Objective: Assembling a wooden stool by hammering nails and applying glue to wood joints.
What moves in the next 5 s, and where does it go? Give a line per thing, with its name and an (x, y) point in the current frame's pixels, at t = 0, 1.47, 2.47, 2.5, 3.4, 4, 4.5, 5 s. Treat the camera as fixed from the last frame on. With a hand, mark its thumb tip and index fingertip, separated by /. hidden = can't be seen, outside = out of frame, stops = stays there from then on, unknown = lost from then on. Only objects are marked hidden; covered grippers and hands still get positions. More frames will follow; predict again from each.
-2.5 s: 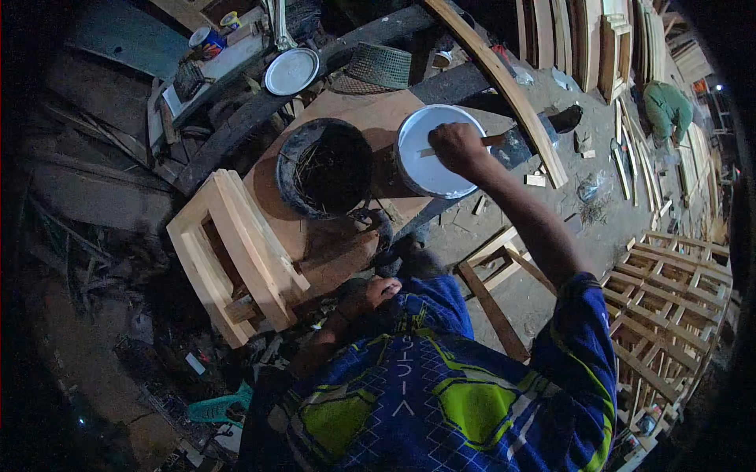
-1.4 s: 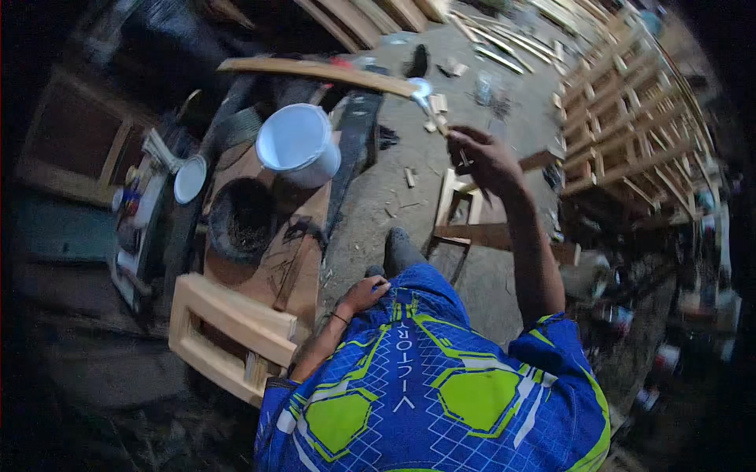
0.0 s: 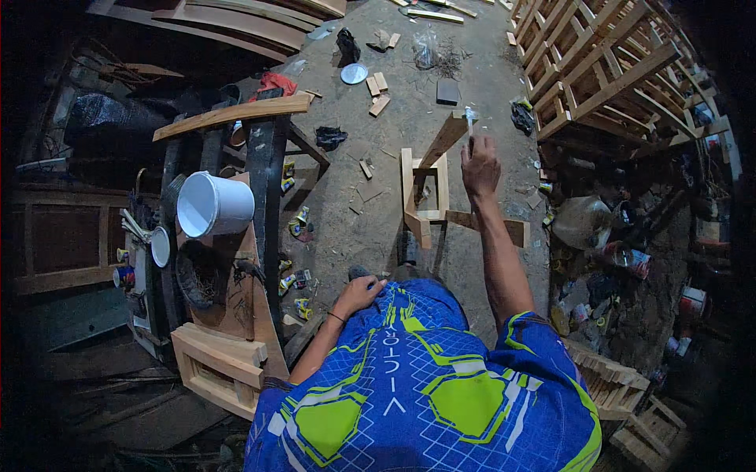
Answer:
wooden glue stick: (470, 133) (442, 257) (524, 257) (526, 260) (539, 257) (445, 134) (267, 159) (257, 230)
claw hammer: (244, 289) (244, 289) (244, 289) (244, 289) (244, 289) (244, 289) (244, 289) (335, 270)
left hand: (385, 283)/(377, 289) (345, 306)/(340, 303) (391, 303)/(386, 304) (392, 302)/(388, 304) (386, 301)/(384, 305) (388, 302)/(383, 299) (280, 377)/(278, 366) (239, 394)/(227, 373)
right hand: (466, 146)/(472, 142) (451, 259)/(452, 247) (526, 258)/(526, 247) (525, 262)/(525, 251) (542, 258)/(537, 249) (480, 127)/(466, 116) (275, 136)/(285, 126) (330, 286)/(316, 277)

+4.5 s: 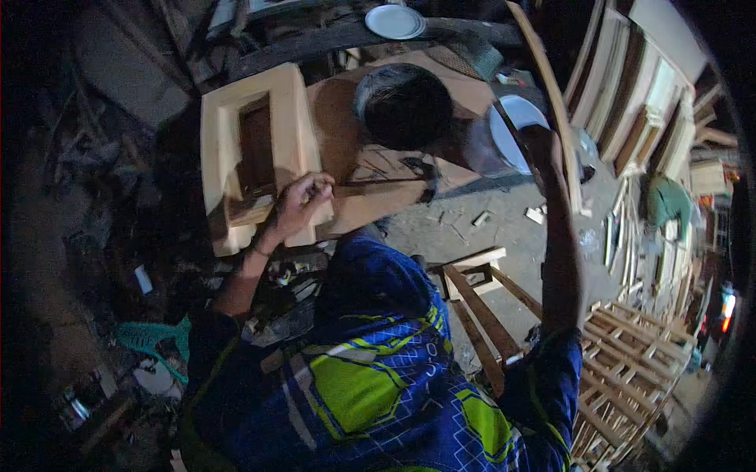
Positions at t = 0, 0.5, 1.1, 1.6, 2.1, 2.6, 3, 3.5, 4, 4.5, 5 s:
wooden glue stick: (515, 135) (506, 148) stops
claw hammer: (392, 186) (390, 195) (412, 219) (461, 252) (473, 264) (474, 262) (471, 264) (469, 272) (466, 277) stops
handful of nails: hidden hidden hidden hidden hidden (386, 123) (350, 153) (364, 171) stops
left hand: (326, 188)/(329, 181) (259, 148)/(287, 129) (374, 233)/(375, 221) (368, 170)/(366, 164) (389, 140)/(395, 107) (386, 118)/(380, 114) (350, 151)/(345, 147) (352, 180)/(354, 160) (375, 191)/(371, 187) (349, 180)/(343, 173) (319, 204)/(317, 190)
right hand: (519, 131)/(524, 135) (421, 204)/(419, 189) (416, 214)/(420, 213) (464, 239)/(457, 239) (476, 255)/(471, 251) (476, 249)/(469, 247) (474, 254)/(466, 251) (471, 265)/(465, 260) (471, 269)/(463, 266) (468, 272)/(461, 272) (467, 270)/(461, 272)

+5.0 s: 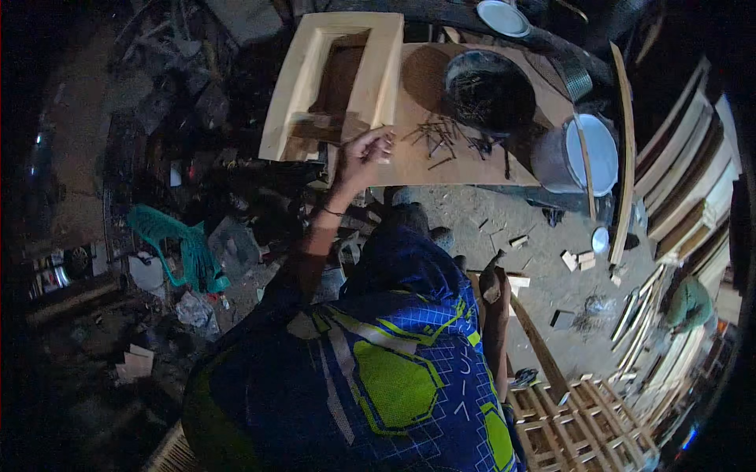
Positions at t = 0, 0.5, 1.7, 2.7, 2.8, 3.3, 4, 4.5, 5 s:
claw hammer: (491, 278) (485, 252) (488, 253) (506, 259) (503, 259) (491, 251) (449, 274) (447, 279) (436, 247)
steel nail: (387, 145) (319, 117) (313, 125) (294, 121) stops
steel nail: hidden hidden hidden hidden hidden (321, 89) (298, 106) (306, 112) (310, 116)
left hand: (387, 144)/(389, 131) (312, 115)/(314, 113) (309, 126)/(309, 121) (423, 144)/(415, 136) (424, 142)/(417, 132) (337, 114)/(342, 105) (322, 121)/(326, 115) (323, 126)/(328, 121) (328, 128)/(331, 123)
right hand: (498, 271)/(491, 271) (482, 254)/(490, 237) (483, 252)/(491, 238) (507, 247)/(507, 246) (505, 248)/(507, 248) (488, 252)/(495, 240) (446, 275)/(454, 268) (444, 280)/(454, 271) (420, 251)/(440, 235)

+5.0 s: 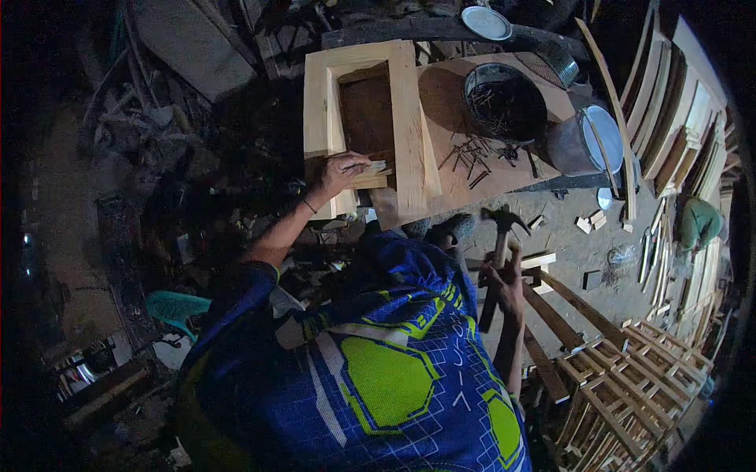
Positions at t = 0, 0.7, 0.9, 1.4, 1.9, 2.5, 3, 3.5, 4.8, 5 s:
claw hammer: (499, 254) (399, 179) (449, 193) (517, 305) (517, 317) (586, 360) (596, 375) (591, 358) (585, 353) (584, 353)
rectangular wooden frame: (364, 127) (364, 127) (364, 127) (358, 130) (375, 109) (577, 242) (573, 324) (570, 312) (562, 307) (562, 306)
steel nail: (366, 164) (363, 167) hidden hidden hidden hidden (628, 340) stops
left hand: (364, 168)/(367, 162) (361, 170)/(363, 162) (360, 174)/(369, 151) (391, 128)/(407, 131) (390, 48)/(414, 27) (607, 208)/(614, 173) (598, 291)/(594, 269) (598, 274)/(590, 267) (588, 269)/(582, 259) (587, 268)/(579, 258)
right hand: (487, 262)/(497, 242) (404, 196)/(403, 167) (449, 214)/(456, 188) (510, 301)/(522, 292) (508, 313)/(516, 310) (593, 356)/(598, 340) (596, 364)/(598, 364) (588, 348)/(590, 350) (581, 346)/(581, 349) (581, 345)/(578, 348)

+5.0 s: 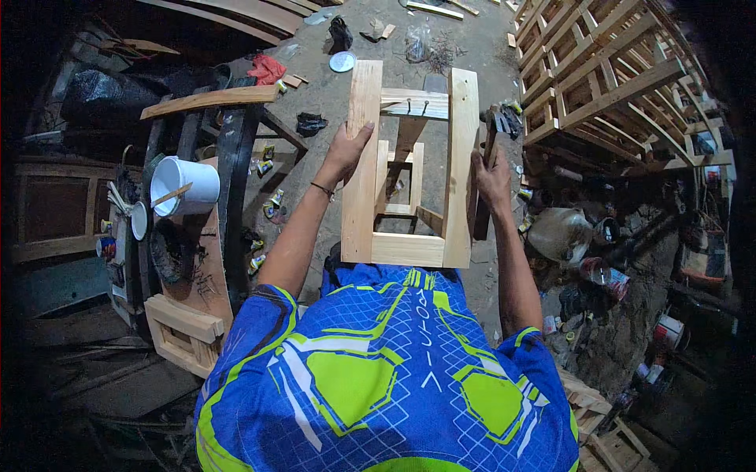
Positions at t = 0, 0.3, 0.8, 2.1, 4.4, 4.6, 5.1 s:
claw hammer: (491, 147) (479, 166) (505, 160) (490, 116) (500, 148) (467, 131) (490, 110)
right hand: (474, 152)/(482, 152) (475, 151)/(477, 164) (492, 156)/(504, 150) (481, 138)/(494, 118) (490, 181)/(500, 166) (480, 169)/(488, 162) (489, 156)/(499, 152)

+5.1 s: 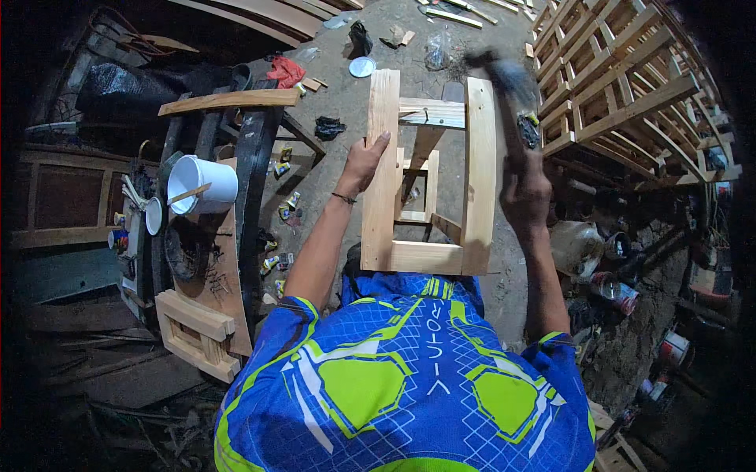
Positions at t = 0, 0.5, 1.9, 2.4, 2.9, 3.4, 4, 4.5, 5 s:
claw hammer: (510, 122) (525, 106) (490, 117) (504, 110) (520, 169) (489, 231) hidden hidden hidden
rectangular wooden frame: (429, 176) (431, 173) (440, 172) (447, 175) (442, 174) (374, 129) stops
left hand: (386, 133)/(390, 142) (387, 132)/(390, 139) (394, 133)/(390, 143) (400, 134)/(392, 142) (396, 132)/(376, 129) (421, 241)/(412, 212) (211, 244)/(220, 256) (181, 241)/(180, 235) (171, 246)/(170, 245)
right hand: (508, 168)/(518, 164) (513, 164)/(525, 153) (505, 166)/(512, 161) (509, 166)/(516, 158) (516, 212)/(530, 187) (480, 247)/(493, 225) (400, 265)/(409, 270) (341, 282)/(353, 287) (344, 303)/(354, 311)

